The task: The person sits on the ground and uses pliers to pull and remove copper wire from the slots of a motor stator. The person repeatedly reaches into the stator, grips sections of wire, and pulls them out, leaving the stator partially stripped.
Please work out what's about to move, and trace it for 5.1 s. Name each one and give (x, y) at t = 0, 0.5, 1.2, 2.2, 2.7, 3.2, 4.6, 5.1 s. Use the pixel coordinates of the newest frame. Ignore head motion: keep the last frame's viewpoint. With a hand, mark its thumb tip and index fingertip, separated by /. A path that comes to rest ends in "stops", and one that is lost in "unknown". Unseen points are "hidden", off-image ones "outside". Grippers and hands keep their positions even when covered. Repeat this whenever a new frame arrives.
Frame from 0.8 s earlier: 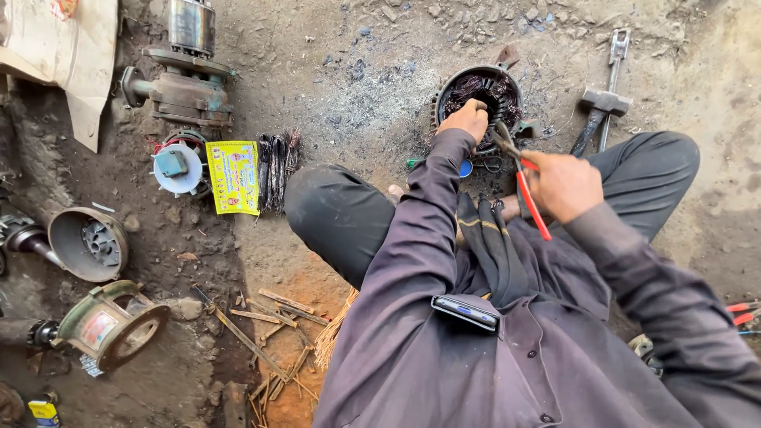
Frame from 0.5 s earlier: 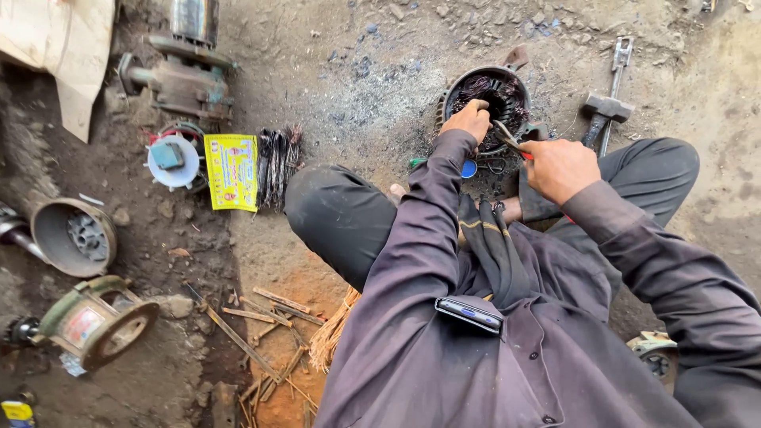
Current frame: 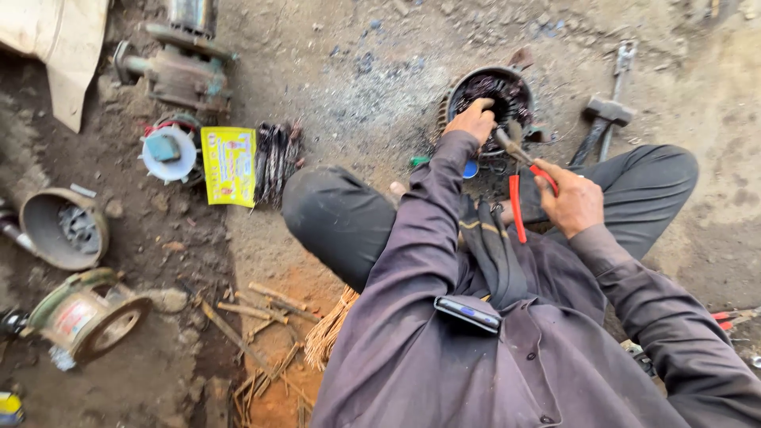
red-handled pliers: (523, 176) (513, 169) (532, 178) (521, 182) (505, 176) (521, 179) (550, 162) (520, 178)
left hand: (490, 114)/(491, 98) (490, 106)/(487, 93) (500, 104)/(500, 92) (496, 119)/(496, 105) (475, 120)/(481, 103) (495, 94)/(495, 103) (499, 103)/(495, 101) (498, 107)/(491, 95)
right hand: (537, 180)/(537, 161) (518, 170)/(524, 161) (528, 205)/(525, 206) (506, 197)/(501, 193) (494, 191)/(492, 187) (515, 206)/(519, 189) (536, 141)/(536, 134) (537, 183)/(539, 164)

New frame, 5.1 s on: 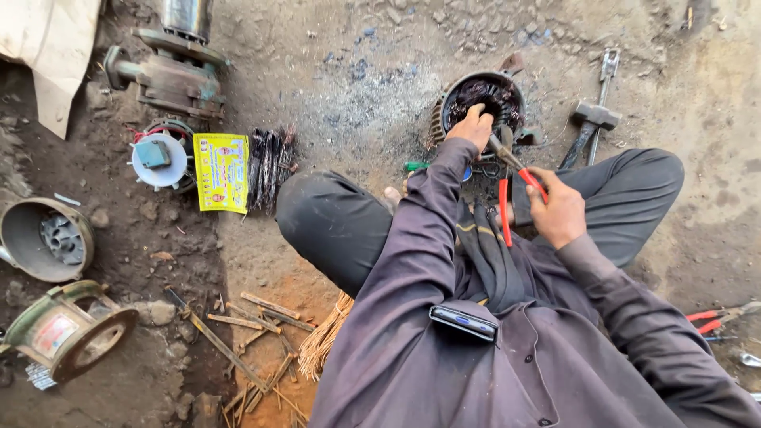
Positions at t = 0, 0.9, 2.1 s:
red-handled pliers: (512, 181) (525, 165) (526, 172)
left hand: (489, 112)/(481, 101) (488, 112)/(479, 101) (513, 155)/(500, 103)
right hand: (529, 185)/(531, 167) (529, 189)/(546, 184) (512, 186)/(510, 173)

